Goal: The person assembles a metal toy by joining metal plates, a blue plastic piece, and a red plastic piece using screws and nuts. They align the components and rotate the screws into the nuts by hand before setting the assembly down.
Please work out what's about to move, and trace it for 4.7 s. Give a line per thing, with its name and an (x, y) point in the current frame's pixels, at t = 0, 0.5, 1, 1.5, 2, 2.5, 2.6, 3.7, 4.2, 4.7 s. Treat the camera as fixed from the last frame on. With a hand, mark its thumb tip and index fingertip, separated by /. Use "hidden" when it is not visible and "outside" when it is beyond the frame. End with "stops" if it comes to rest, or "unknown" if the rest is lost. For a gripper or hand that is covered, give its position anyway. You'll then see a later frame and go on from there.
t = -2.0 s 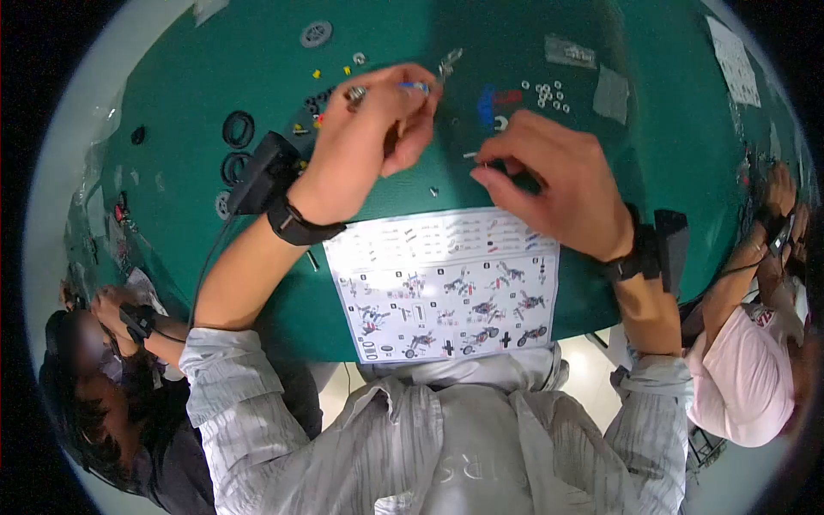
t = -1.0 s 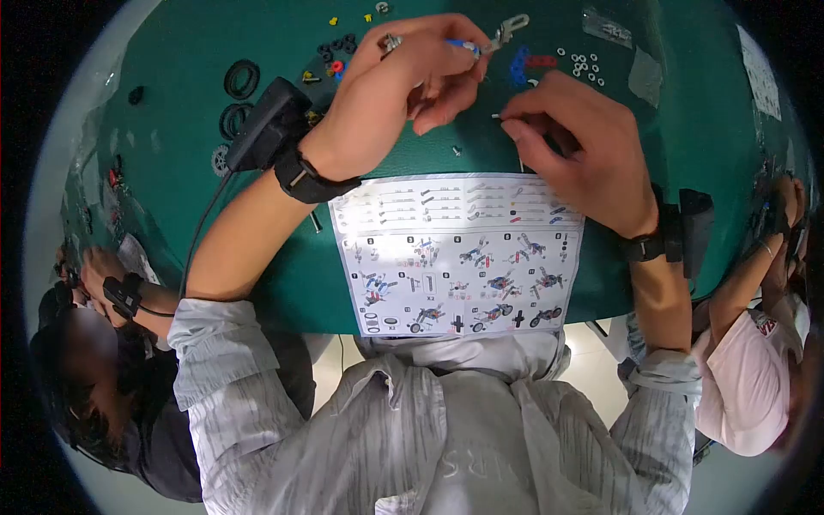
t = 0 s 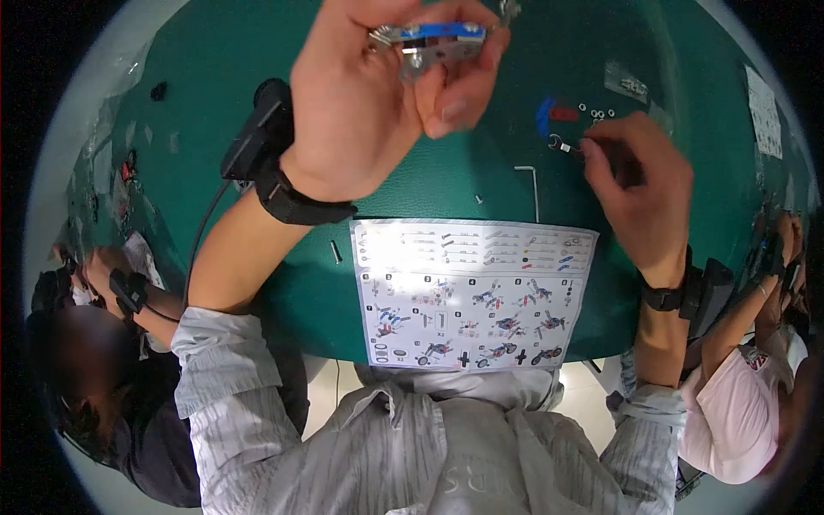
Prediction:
metal plate assembly with blue piece: (440, 40) (449, 43) (398, 8) (384, 21) (403, 20) (411, 24) (413, 25) (497, 102) (503, 102) (505, 120)
red plastic strip: hidden (434, 147) (434, 147) (446, 140) hidden hidden hidden (542, 122) (546, 119) (540, 124)
left hand: outside/(482, 55) outside/(486, 54) outside/(456, 12) outside/(434, 16) outside/(442, 25) outside/(455, 29) outside/(458, 34) (488, 78)/(531, 87) (503, 120)/(538, 86) (511, 144)/(505, 115)
right hand: (590, 149)/(595, 137) (579, 147)/(586, 131) (462, 132)/(473, 109) (472, 143)/(489, 134) (478, 155)/(479, 142) (487, 158)/(478, 138) (495, 158)/(485, 136) (549, 136)/(552, 118) (545, 135)/(548, 121) (539, 137)/(542, 125)

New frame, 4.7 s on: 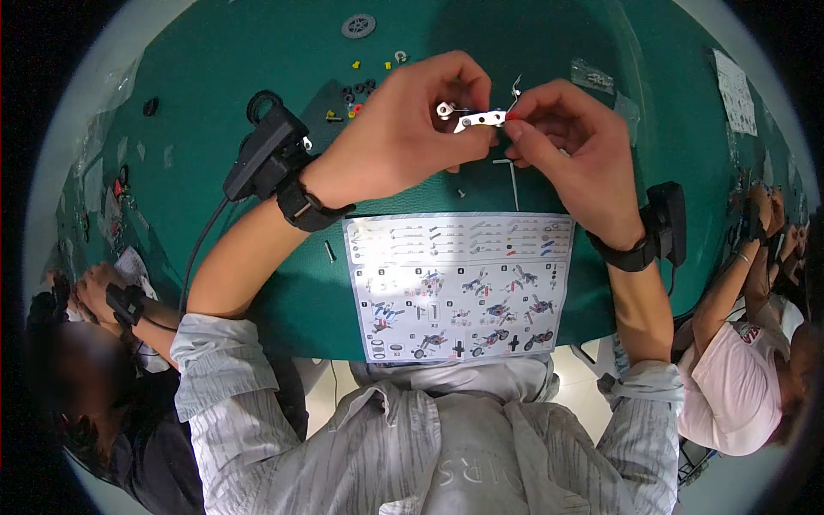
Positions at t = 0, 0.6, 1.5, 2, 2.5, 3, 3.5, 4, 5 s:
metal plate assembly with blue piece: (480, 117) (481, 111) (498, 120) (499, 111) (509, 114) (514, 118) (500, 110) (489, 114) (488, 104)
left hand: (487, 138)/(480, 112) (483, 117)/(473, 99) (470, 132)/(481, 113) (475, 135)/(475, 123) (481, 129)/(460, 134) (489, 137)/(503, 121) (492, 121)/(503, 99) (493, 131)/(507, 101) (481, 121)/(492, 92)
right hand: (511, 129)/(513, 119) (509, 139)/(512, 130) (505, 128)/(505, 128) (512, 130)/(507, 139) (514, 133)/(510, 145) (513, 138)/(507, 143) (516, 131)/(513, 127) (518, 133)/(513, 121) (521, 129)/(515, 117)

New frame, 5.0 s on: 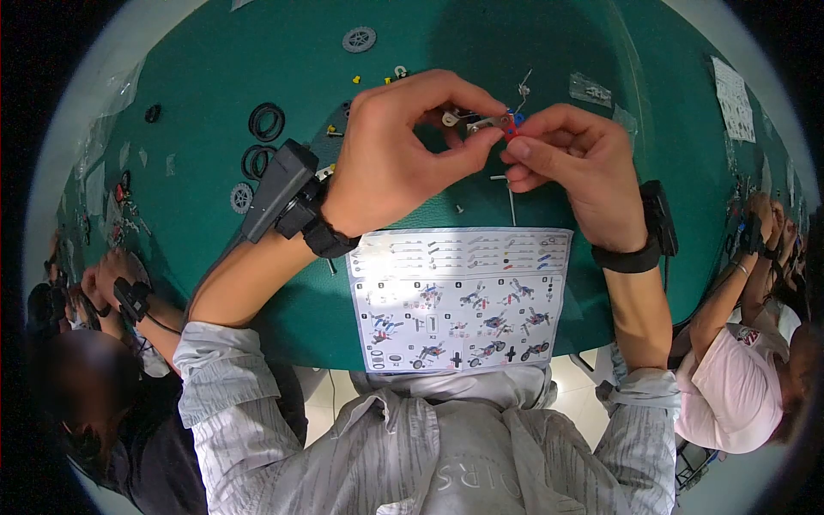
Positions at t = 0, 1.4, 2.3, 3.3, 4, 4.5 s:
metal plate assembly with blue piece: (487, 121) (494, 118) (489, 117) (469, 88) stops
red plastic strip: (511, 130) (511, 124) (507, 127) (493, 105) stops
left hand: (480, 138)/(490, 109) (487, 129)/(488, 108) (486, 131)/(481, 109) (468, 103)/(462, 89) (465, 102)/(458, 88) (466, 103)/(455, 89)
right hand: (518, 146)/(513, 134) (517, 143)/(515, 126) (514, 144)/(514, 129) (545, 131)/(546, 124) (474, 229)/(479, 219) (481, 219)/(485, 210)

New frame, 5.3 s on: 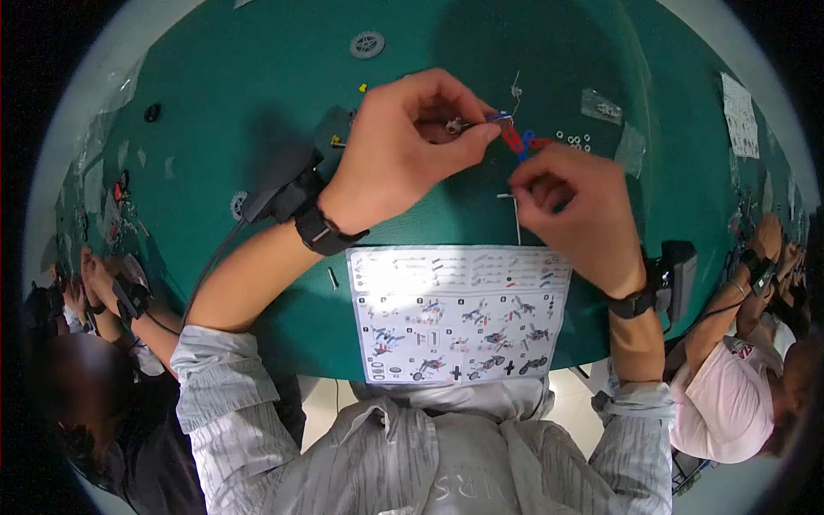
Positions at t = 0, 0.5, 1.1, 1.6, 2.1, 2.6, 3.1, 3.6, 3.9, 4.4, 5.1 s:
metal plate assembly with blue piece: (494, 118) (497, 126) (497, 148) (492, 150) (511, 148) (510, 144) (509, 144) (513, 142) (502, 125) (514, 139) (526, 157)
red plastic strip: (512, 138) (514, 146) (519, 152) (517, 150) (541, 143) (528, 139) (526, 145) (528, 146) (515, 124) (526, 143) (529, 153)
short silver screw: (512, 193) (531, 194) hidden hidden hidden hidden hidden hidden (539, 196) (524, 176) (526, 163)
left hand: (483, 138)/(475, 126) (485, 143)/(478, 130) (495, 166)/(494, 143) (492, 163)/(485, 143) (494, 151)/(498, 125) (497, 157)/(506, 127) (496, 152)/(506, 131) (493, 149)/(503, 133) (484, 131)/(494, 117) (495, 153)/(505, 137) (504, 177)/(518, 155)
right hand: (524, 192)/(525, 181) (539, 199)/(542, 182) (523, 169)/(520, 175) (516, 172)/(514, 176) (543, 160)/(547, 154) (544, 152)/(543, 144) (535, 156)/(537, 151) (535, 154)/(548, 149) (549, 206)/(557, 193) (531, 186)/(539, 173) (535, 174)/(543, 160)

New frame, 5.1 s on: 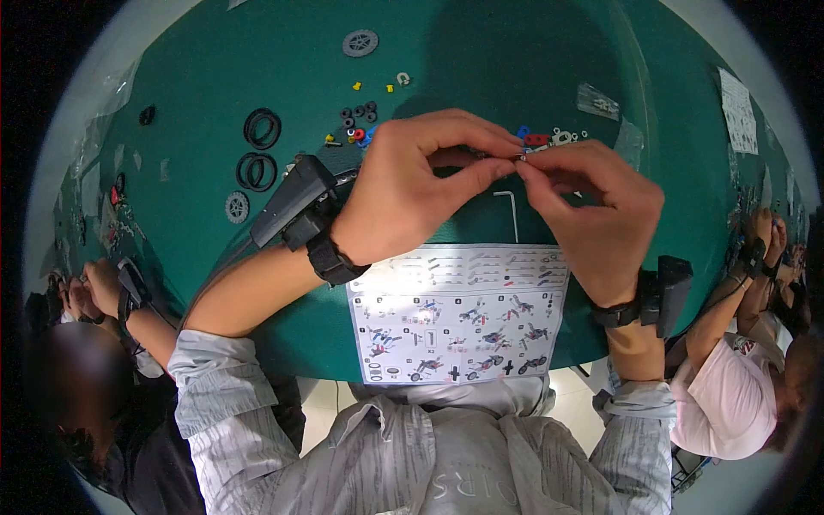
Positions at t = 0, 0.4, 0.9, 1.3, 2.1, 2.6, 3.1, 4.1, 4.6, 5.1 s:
metal plate assembly with blue piece: (521, 152) (516, 152) (504, 152) (506, 166) (506, 158) (509, 163) (508, 164) (502, 163) (504, 158) (504, 142)
left hand: (499, 172)/(514, 150) (497, 165)/(507, 148) (495, 165)/(508, 147) (496, 168)/(509, 152) (494, 165)/(506, 147) (495, 169)/(504, 155) (489, 172)/(499, 156) (492, 176)/(502, 156) (492, 167)/(497, 147) (484, 154)/(487, 136)
right hand: (531, 170)/(539, 155) (537, 183)/(542, 167) (519, 173)/(524, 160) (515, 173)/(528, 162) (514, 163)/(532, 153) (513, 171)/(533, 159) (516, 180)/(535, 163) (531, 178)/(541, 160) (524, 178)/(537, 171) (541, 169)/(546, 150)

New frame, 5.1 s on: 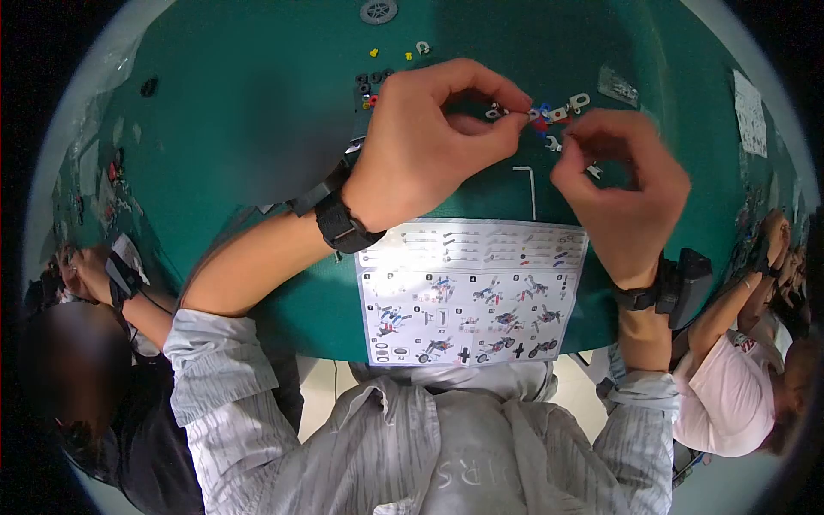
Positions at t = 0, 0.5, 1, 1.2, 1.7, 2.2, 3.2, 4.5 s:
metal plate assembly with blue piece: (532, 115) (536, 124) (540, 129) (536, 125) (538, 123) (530, 126) (541, 128) (546, 145)
short silver screw: hidden hidden hidden hidden hidden hidden (544, 139) (555, 159)
left hand: (510, 125)/(513, 108) (516, 139)/(526, 117) (522, 146)/(534, 125) (520, 137)/(526, 120) (521, 134)/(529, 114) (521, 137)/(528, 119) (524, 138)/(532, 122) (525, 167)/(535, 151)
right hand: (569, 144)/(576, 124) (560, 142)/(566, 127) (555, 150)/(560, 135) (553, 142)/(562, 125) (547, 150)/(554, 135) (546, 143)/(554, 130) (543, 147)/(559, 136) (562, 176)/(581, 154)

